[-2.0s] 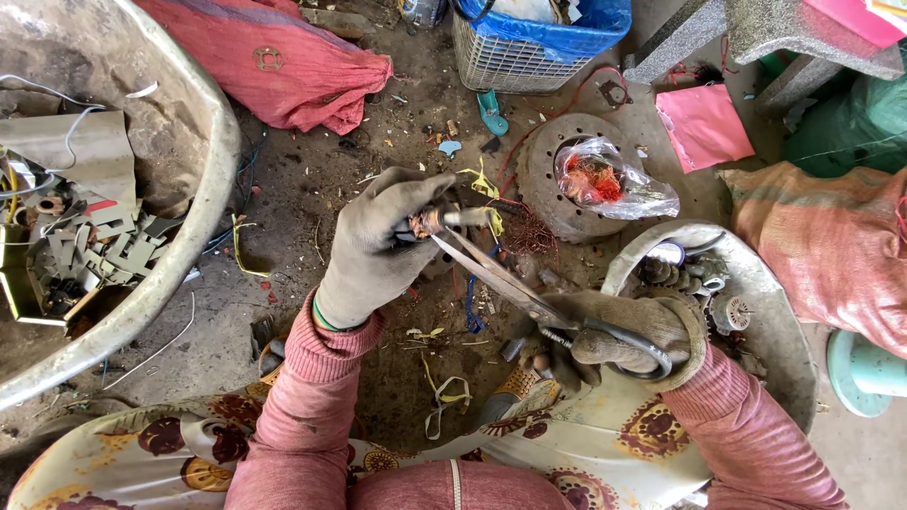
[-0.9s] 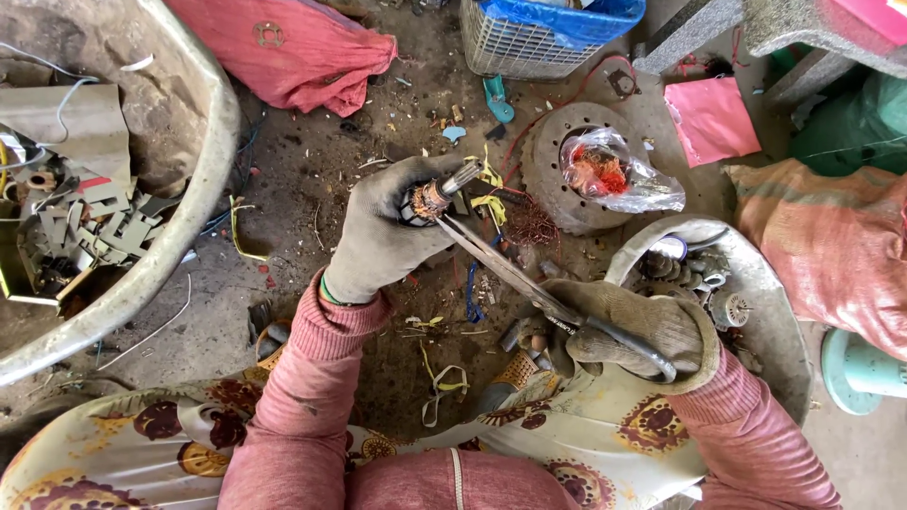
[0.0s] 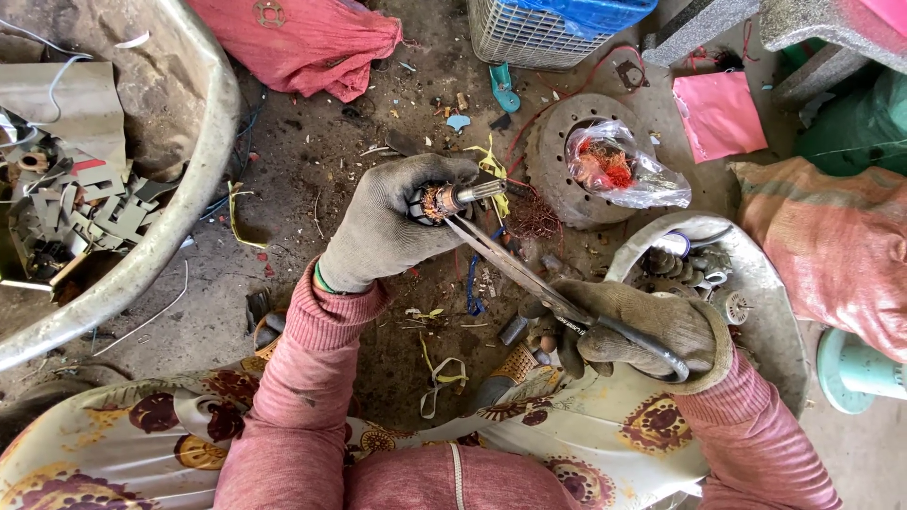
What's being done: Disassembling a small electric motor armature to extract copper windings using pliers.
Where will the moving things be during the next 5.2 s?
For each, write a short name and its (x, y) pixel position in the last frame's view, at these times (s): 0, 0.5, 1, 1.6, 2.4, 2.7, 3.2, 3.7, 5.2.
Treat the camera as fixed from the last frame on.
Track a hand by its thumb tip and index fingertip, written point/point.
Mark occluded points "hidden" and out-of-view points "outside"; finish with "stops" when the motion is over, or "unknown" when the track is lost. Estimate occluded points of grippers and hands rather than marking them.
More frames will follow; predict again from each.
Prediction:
small motor armature: (437, 203) (439, 207) (451, 197) (442, 189) (447, 202) (449, 207) (457, 193) (450, 208) (400, 148)
large black-handled scissors: (558, 303) (561, 305) (558, 308) (534, 281) (530, 263) (552, 297) (550, 301) (540, 296) hidden
left hand: (474, 236)/(472, 175) (467, 236)/(469, 180) (466, 206)/(454, 168) (482, 231)/(475, 183) (481, 232)/(480, 184) (475, 231)/(478, 184) (470, 206)/(462, 162) (487, 239)/(483, 193) (413, 179)/(378, 108)
right hand: (593, 350)/(541, 296) (577, 356)/(544, 322) (556, 309)/(549, 336) (520, 309)/(535, 267) (523, 296)/(545, 259) (538, 330)/(533, 307) (551, 319)/(552, 316) (539, 336)/(526, 315) (446, 199)/(458, 197)

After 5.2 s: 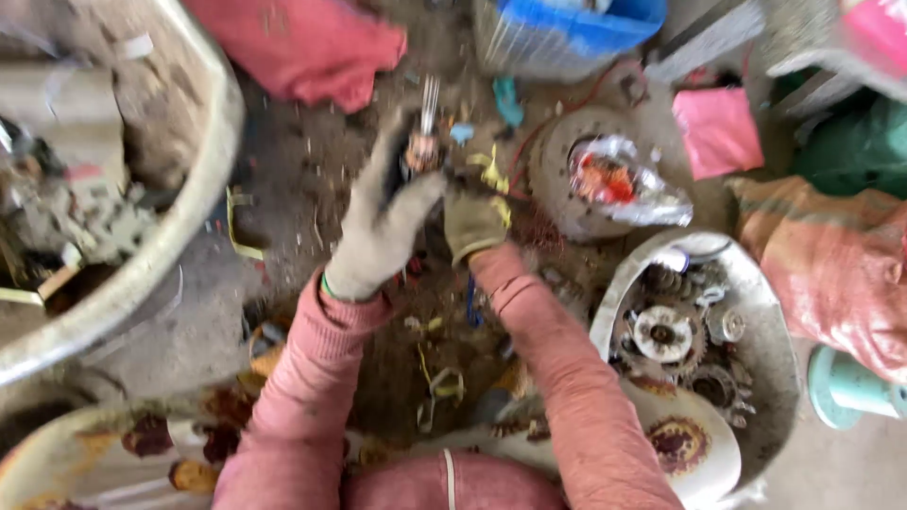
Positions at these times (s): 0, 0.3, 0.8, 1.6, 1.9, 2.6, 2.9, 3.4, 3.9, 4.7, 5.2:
small motor armature: (421, 153) (410, 133) (412, 156) (433, 183) (447, 197) (452, 201) (443, 203) (406, 184) (376, 169) (302, 145) (326, 147)
red and black handled pliers: (412, 259) (417, 258) (423, 255) (501, 267) (500, 267) (500, 267) (504, 270) (480, 286) (535, 262) (554, 292) (691, 243)
long strand of copper wire: hidden hidden hidden hidden hidden hidden hidden hidden (472, 191) (491, 184) (502, 180)
left hand: (433, 184)/(400, 112) (419, 167)/(383, 94) (438, 187)/(388, 79) (448, 185)/(458, 127) (453, 201)/(478, 143) (457, 207)/(482, 156) (445, 240)/(470, 165) (461, 203)/(434, 137) (323, 106)/(380, 135) (265, 104)/(291, 109) (434, 163)/(446, 182)
right hand: (453, 200)/(464, 198) (412, 265)/(427, 217) (395, 201)/(385, 186) (513, 345)/(491, 297) (505, 339)/(492, 297) (506, 332)/(510, 319) (502, 329)/(508, 327) (455, 341)/(455, 333) (520, 288)/(529, 269) (522, 326)/(519, 283) (647, 257)/(641, 237)

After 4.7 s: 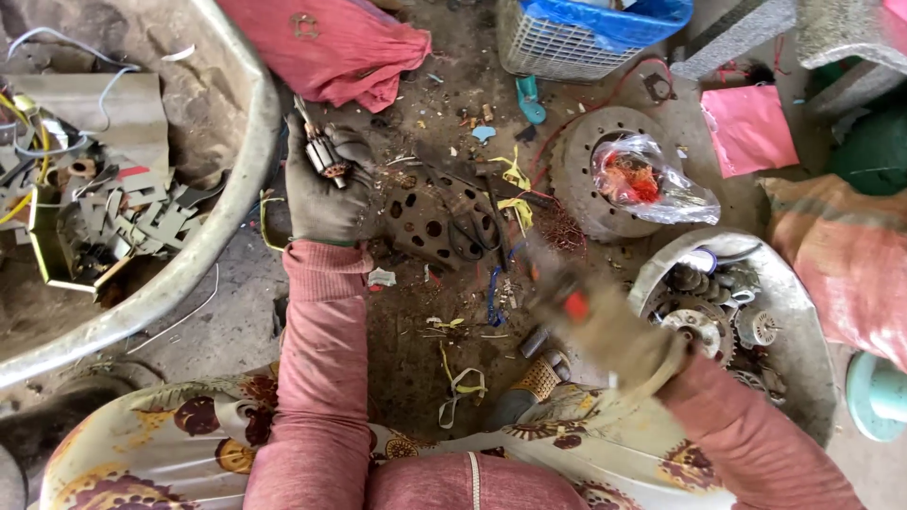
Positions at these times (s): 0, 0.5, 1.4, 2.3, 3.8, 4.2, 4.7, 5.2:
small motor armature: (323, 150) (345, 151) (385, 152) hidden (378, 160) (438, 200) (474, 213) (458, 180)
red and black handled pliers: (561, 286) (691, 231) (483, 264) (449, 247) stops
long strand of copper wire: (500, 184) (511, 180) (486, 193) (509, 165) (458, 175) (497, 70) (598, 101) (428, 147)
left hand: (290, 113)/(314, 116) (446, 164)/(458, 184) (341, 117)/(382, 127) (479, 171)/(489, 183) (335, 115)/(357, 117) (432, 149)/(446, 147) (486, 189)/(505, 173) (470, 175)/(471, 163)
right hand: (531, 320)/(528, 279) (650, 248)/(643, 229) (503, 275)/(495, 246) (559, 151)/(551, 161) (483, 232)/(503, 201) (574, 151)/(569, 146) (613, 153)/(601, 159) (529, 209)/(529, 221)

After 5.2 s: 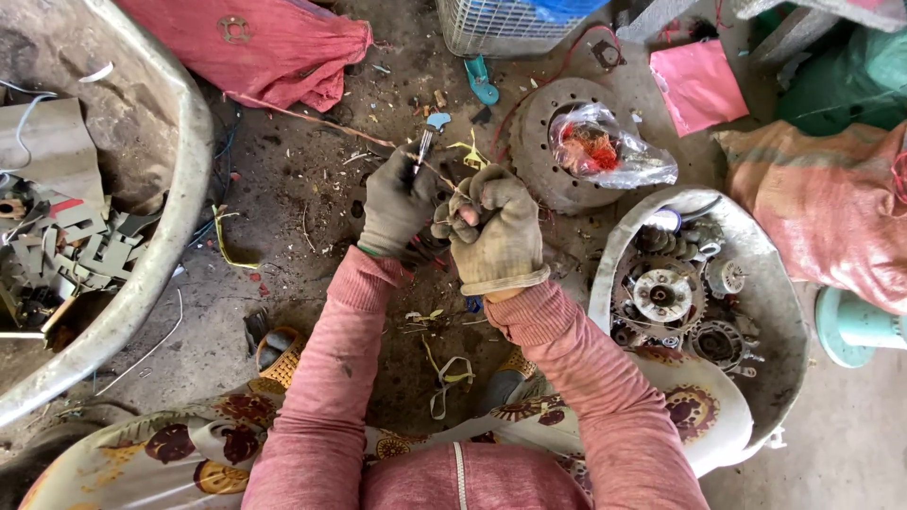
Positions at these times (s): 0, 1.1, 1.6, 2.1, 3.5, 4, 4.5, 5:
small motor armature: (417, 167) (420, 180) (404, 202) (347, 168) (350, 167) (378, 192) (372, 207) (368, 221)
large black-handled scissors: (433, 211) (433, 211) (433, 211) (433, 211) (437, 202) (418, 210) (417, 240) (430, 229)
left hand: (428, 161)/(427, 148) (414, 166)/(416, 146) (393, 164)/(413, 176) (325, 135)/(345, 132) (283, 144)/(349, 124) (314, 155)/(371, 143) (349, 172)/(343, 155) (376, 199)/(369, 184)
right hand: (486, 191)/(488, 203) (416, 211)/(410, 207) (473, 194)/(468, 173) (447, 214)/(449, 181) (430, 229)/(438, 192) (417, 247)/(434, 198) (415, 257)/(422, 236) (429, 256)/(423, 257)

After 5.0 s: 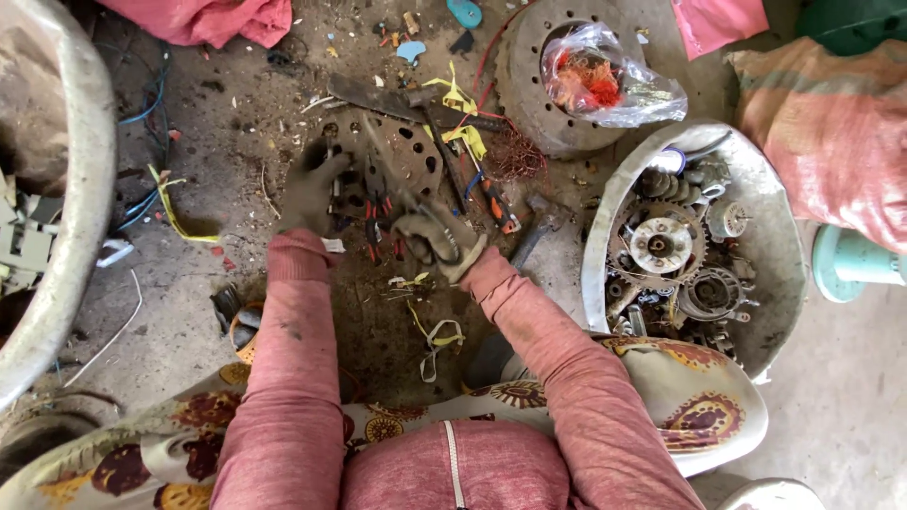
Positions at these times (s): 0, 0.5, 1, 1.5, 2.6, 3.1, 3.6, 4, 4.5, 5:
small motor armature: (335, 181) (388, 168) (322, 150) hidden (428, 158) (442, 151) (454, 145) (464, 140) (454, 152) (446, 162)
large black-handled scissors: (401, 195) (410, 178) (410, 224) hidden hidden hidden hidden hidden hidden (424, 176)
left hand: (340, 156)/(333, 137) (384, 159)/(396, 136) (321, 126)/(314, 81) (307, 210)/(302, 216) (450, 189)/(423, 98) (474, 153)/(470, 145) (465, 166)/(455, 147) (518, 156)/(472, 103) (475, 146)/(468, 122) (473, 163)/(435, 120)
right hand: (405, 222)/(399, 223) (428, 209)/(388, 200) (473, 212)/(427, 213) (429, 182)/(437, 169) (546, 70)/(547, 74) (529, 182)/(557, 111) (440, 185)/(457, 105) (627, 55)/(607, 67) (471, 171)/(448, 149) (513, 148)/(502, 137)

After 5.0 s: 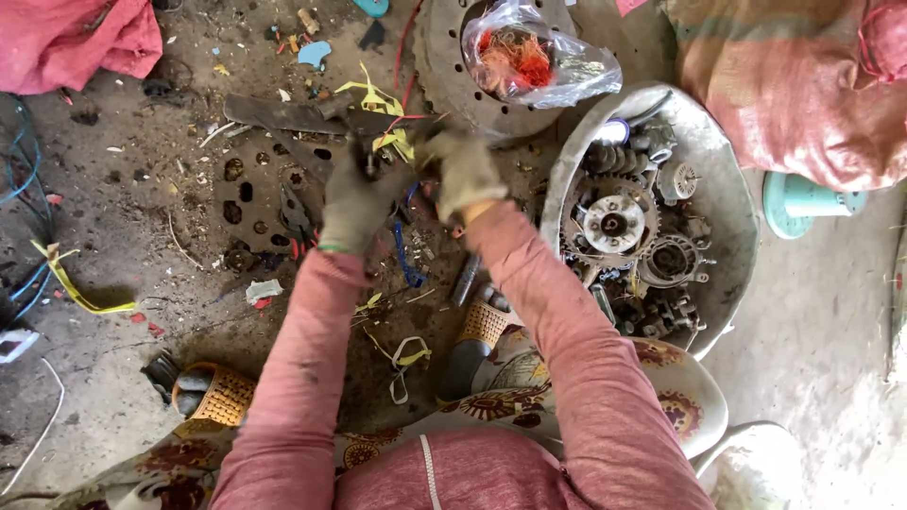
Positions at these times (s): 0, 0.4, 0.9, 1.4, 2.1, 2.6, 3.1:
small motor armature: (371, 166) (286, 167) (303, 176) (322, 217) (298, 215) (444, 211) (445, 192)
left hand: (401, 163)/(350, 121) (312, 153)/(269, 125) (328, 171)/(307, 146) (330, 183)/(322, 155) (274, 165)/(295, 151) (450, 174)/(452, 167) (450, 151)/(455, 151)
right hand: (446, 135)/(433, 123) (424, 193)/(436, 128) (425, 163)/(424, 155) (464, 138)/(461, 124) (488, 135)/(512, 105) (486, 149)/(493, 129) (528, 115)/(521, 116)

